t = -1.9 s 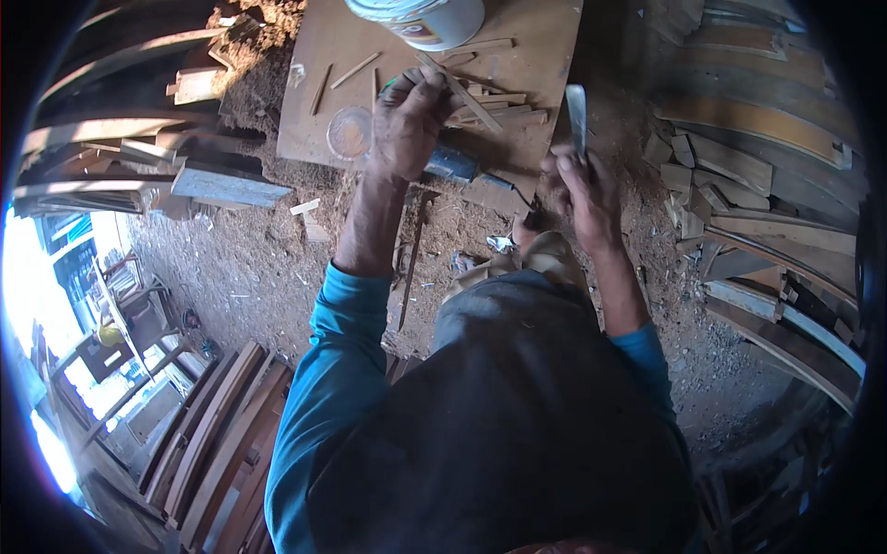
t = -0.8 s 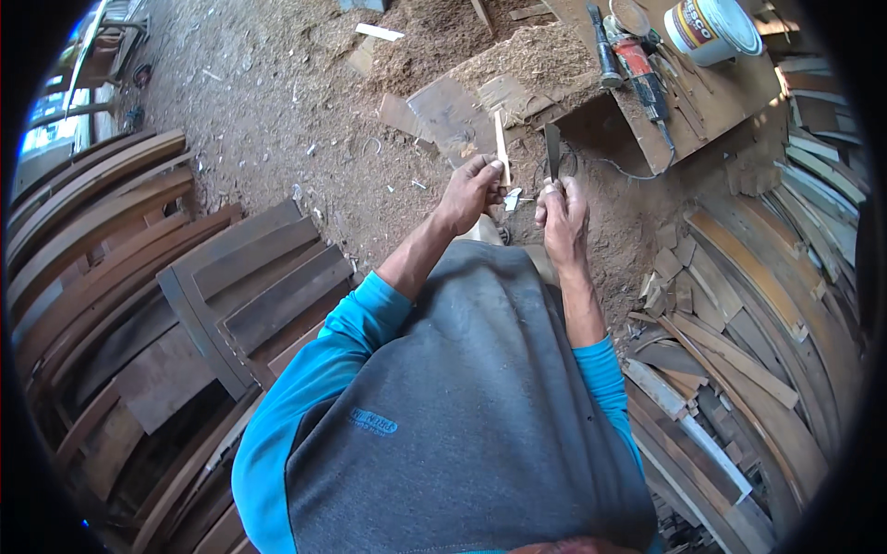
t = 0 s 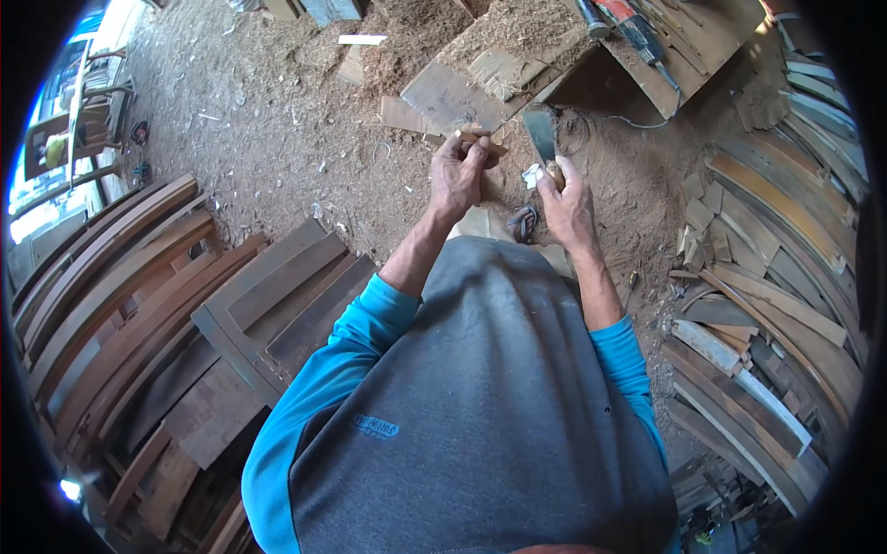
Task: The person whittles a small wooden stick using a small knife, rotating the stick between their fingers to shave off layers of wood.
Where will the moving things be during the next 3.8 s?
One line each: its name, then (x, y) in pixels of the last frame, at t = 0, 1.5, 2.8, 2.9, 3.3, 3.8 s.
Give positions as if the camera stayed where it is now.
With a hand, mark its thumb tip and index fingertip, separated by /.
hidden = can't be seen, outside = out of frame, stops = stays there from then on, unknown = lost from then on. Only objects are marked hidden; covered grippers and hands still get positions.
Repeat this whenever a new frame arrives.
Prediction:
small wooden stick: (484, 144) (497, 129) (487, 142) (493, 136) (511, 129) (509, 129)
small broad-bladed knife: (543, 144) (502, 121) (534, 101) (528, 128) (520, 155) (521, 155)
left hand: (485, 142)/(490, 137) (491, 129)/(503, 142) (483, 148)/(491, 155) (487, 143)/(494, 150) (511, 145)/(517, 153) (510, 152)/(518, 143)
right hand: (541, 173)/(551, 162) (507, 133)/(512, 125) (528, 130)/(538, 125) (528, 145)/(538, 129) (528, 178)/(528, 160) (532, 182)/(529, 164)

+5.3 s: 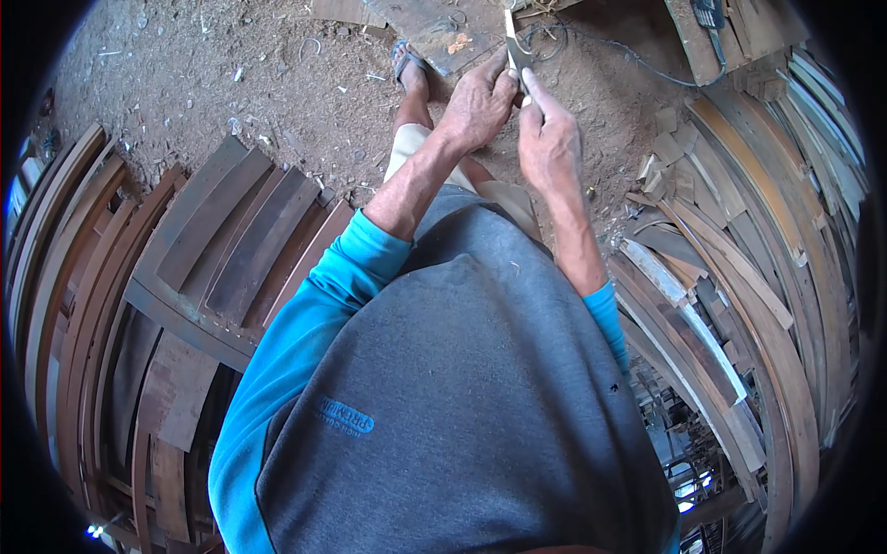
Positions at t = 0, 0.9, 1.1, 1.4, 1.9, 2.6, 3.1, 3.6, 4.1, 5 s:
small wooden stick: (510, 35) (506, 45) (505, 50) (504, 46) (502, 41) (500, 45) (501, 41) (500, 42) (497, 39) (500, 20)
small broad-bladed knife: (520, 62) (517, 56) (515, 42) (513, 30) (516, 85) (514, 30) (518, 68) (516, 80) (505, 72) (507, 45)
left hand: (508, 74)/(520, 61) (506, 74)/(510, 51) (507, 70)/(508, 44) (503, 88)/(507, 66) (492, 66)/(503, 47) (496, 64)/(505, 48) (500, 63)/(515, 50) (493, 65)/(511, 63) (490, 61)/(507, 55) (493, 61)/(505, 50)
right hand: (531, 109)/(529, 81) (532, 89)/(527, 66) (524, 68)/(525, 50) (511, 58)/(515, 50) (528, 124)/(527, 98) (518, 61)/(523, 44) (531, 107)/(527, 86) (528, 120)/(525, 92) (524, 100)/(520, 81) (518, 78)/(516, 60)

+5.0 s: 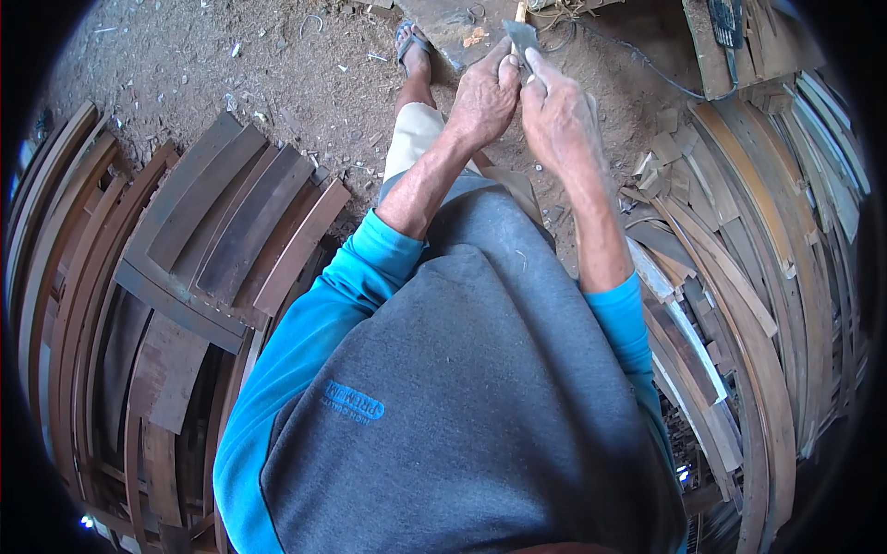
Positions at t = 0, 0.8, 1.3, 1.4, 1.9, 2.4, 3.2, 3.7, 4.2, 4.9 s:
small wooden stick: (520, 17) (510, 37) (498, 70) (503, 63) (509, 53) (513, 48) (520, 39) (524, 35) (526, 43) (517, 36)
small broad-bladed knife: (525, 44) (525, 37) (546, 57) (534, 78) (522, 61) (519, 26) (528, 80) (534, 73) (542, 46) (527, 72)
left hand: (509, 58)/(521, 47) (500, 55)/(512, 39) (485, 88)/(507, 90) (489, 75)/(509, 88) (502, 65)/(516, 90) (522, 90)/(526, 75) (505, 51)/(519, 81) (512, 53)/(521, 79) (516, 52)/(525, 81) (504, 53)/(512, 73)
right hand: (534, 79)/(532, 59) (529, 63)/(528, 46) (556, 90)/(555, 68) (545, 113)/(546, 85) (533, 96)/(529, 74) (513, 66)/(516, 54) (541, 117)/(536, 94) (549, 114)/(543, 92) (554, 82)/(549, 62) (544, 114)/(542, 91)

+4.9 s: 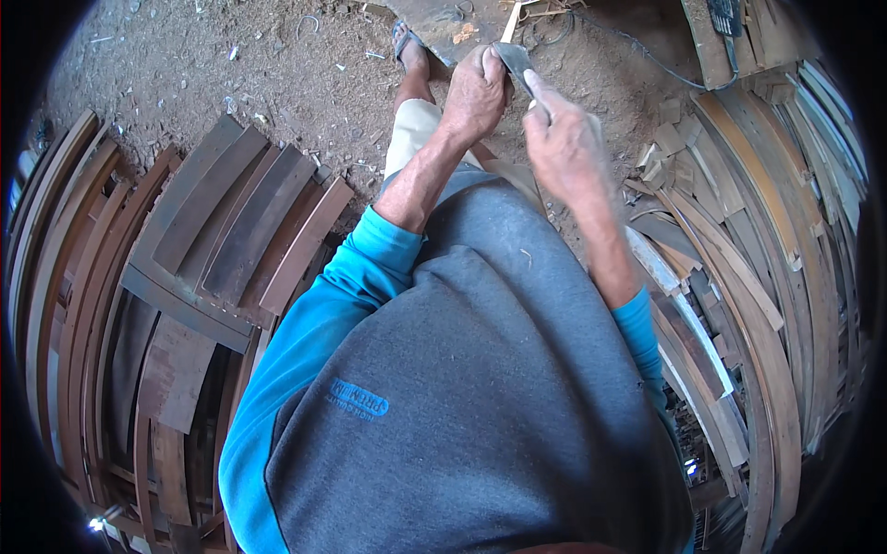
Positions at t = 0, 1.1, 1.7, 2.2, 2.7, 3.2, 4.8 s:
small broad-bladed knife: (518, 66) (529, 57) (523, 19) (538, 69) (534, 65) (538, 36) (525, 31)
left hand: (496, 48)/(505, 67) (509, 50)/(513, 69) (510, 52)/(511, 70) (512, 44)/(521, 70) (513, 50)/(514, 62) stops
right hand: (538, 108)/(536, 84) (550, 95)/(545, 72) (543, 51)/(540, 37) (551, 119)/(556, 84) (548, 98)/(543, 74) (550, 74)/(546, 53) (527, 72)/(531, 53)

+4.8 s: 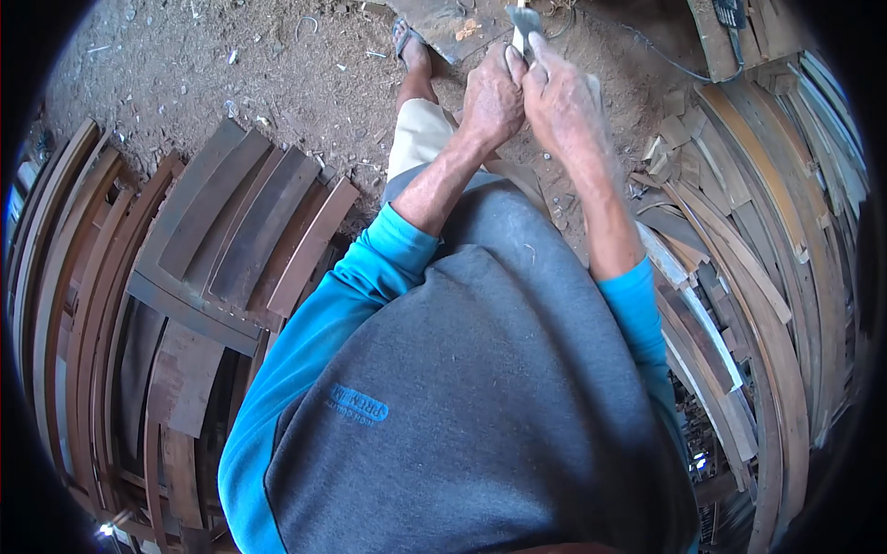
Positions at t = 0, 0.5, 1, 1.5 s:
small wooden stick: (518, 39) (516, 14) (513, 21) (515, 13)
small broad-bladed knife: (527, 26) (525, 44) (523, 51) (524, 39)
left hand: (518, 51)/(513, 61) (514, 53)/(505, 62) (500, 42)/(517, 68) (504, 43)/(511, 65)
right hand: (531, 68)/(534, 49) (530, 78)/(534, 51) (534, 93)/(532, 68) (527, 78)/(532, 51)

